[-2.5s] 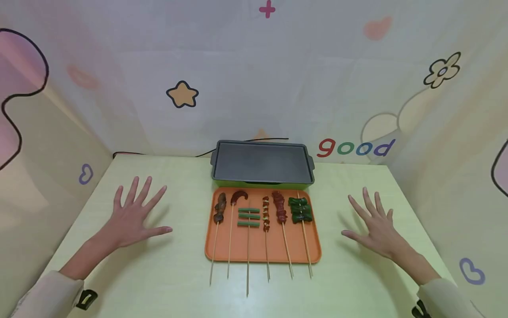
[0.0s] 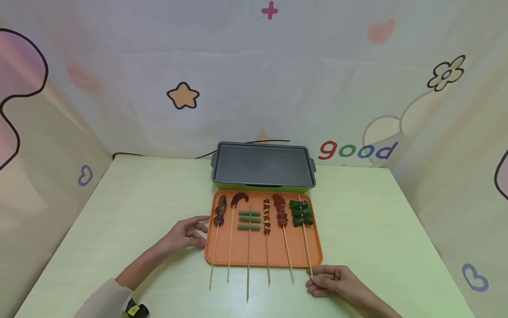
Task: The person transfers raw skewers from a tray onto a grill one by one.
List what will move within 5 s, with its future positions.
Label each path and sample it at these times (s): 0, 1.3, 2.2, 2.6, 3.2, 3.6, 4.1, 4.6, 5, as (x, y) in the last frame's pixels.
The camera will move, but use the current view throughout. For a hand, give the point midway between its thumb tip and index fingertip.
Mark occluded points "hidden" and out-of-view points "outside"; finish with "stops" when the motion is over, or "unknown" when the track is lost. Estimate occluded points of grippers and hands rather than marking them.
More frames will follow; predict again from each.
green pepper skewer: (302, 214) (305, 215) (324, 205) (332, 193) (319, 168) (303, 163) (297, 161) stops
right hand: (310, 268) (312, 268) (328, 254) (330, 236) (321, 214) (310, 204) (305, 201) (303, 212) (306, 235)

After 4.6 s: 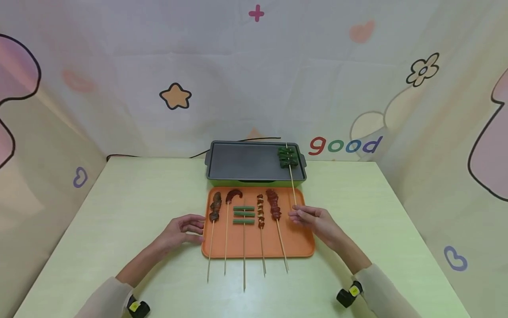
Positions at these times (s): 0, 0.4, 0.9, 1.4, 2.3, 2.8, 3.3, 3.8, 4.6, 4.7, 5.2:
red meat skewer: (274, 205) (274, 205) (274, 205) (274, 205) (273, 204) (274, 204) (275, 203) (276, 191) (274, 158) (274, 156) (272, 159)
right hand: (295, 206) (298, 227) (301, 243) (298, 254) (283, 257) (284, 257) (286, 260) (284, 250) (278, 209) (278, 207) (275, 201)

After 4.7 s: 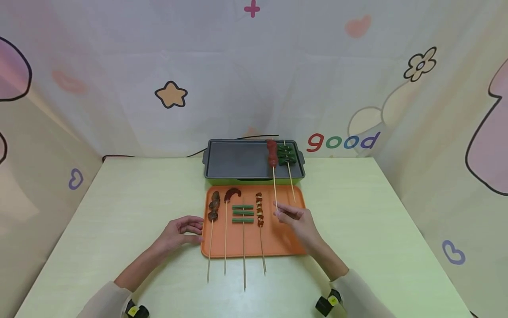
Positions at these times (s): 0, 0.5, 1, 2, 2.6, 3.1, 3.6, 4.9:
red and yellow chunk skewer: (260, 209) (260, 209) (260, 209) (260, 209) (260, 209) (260, 210) (257, 206) (259, 170)
right hand: (277, 205) (274, 200) (274, 197) (276, 249) (267, 257) (267, 258) (270, 260) (267, 225)

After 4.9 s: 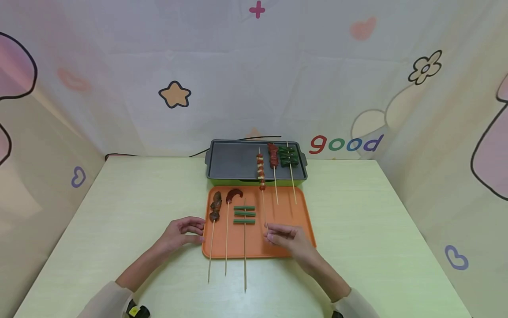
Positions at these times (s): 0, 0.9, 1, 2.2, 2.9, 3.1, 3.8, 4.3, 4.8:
red and yellow chunk skewer: (261, 171) (261, 163) stops
left hand: (212, 225) (212, 225) (212, 225) (211, 225) (212, 224) (211, 224) (212, 248) (218, 261) (216, 258)
right hand: (269, 226) (262, 204) (263, 203) (268, 206) (306, 219) (309, 216) stops

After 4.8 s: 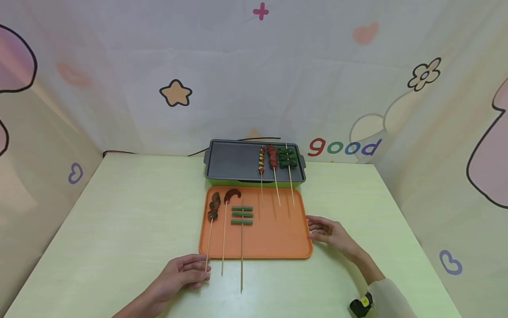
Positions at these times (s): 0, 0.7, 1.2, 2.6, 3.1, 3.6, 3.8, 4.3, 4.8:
brown meat skewer: (214, 208) (191, 193) (197, 168) (215, 154) stops
left hand: (213, 258) (204, 243) (208, 222) (220, 195) (220, 194) (223, 244) (226, 258) (231, 260) (231, 256)

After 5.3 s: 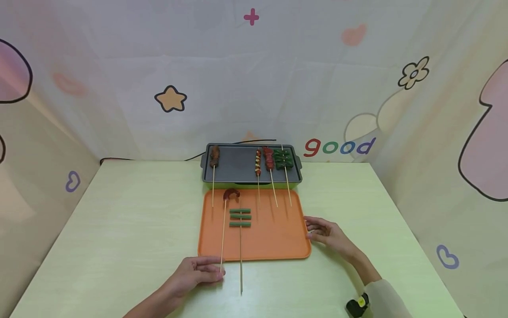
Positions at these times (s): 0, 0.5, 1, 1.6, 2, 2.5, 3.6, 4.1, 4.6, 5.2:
curved dark red sausage skewer: (229, 192) (238, 180) (233, 150) stops
green bean skewer: (240, 217) (240, 217) (240, 217) (240, 217) (240, 217) (240, 217) (240, 217) (240, 215) (244, 204) (246, 175)
left hand: (227, 261) (232, 250) (237, 215) (240, 201) (239, 200) (237, 205) (245, 273) (246, 268) (244, 264) (250, 236)

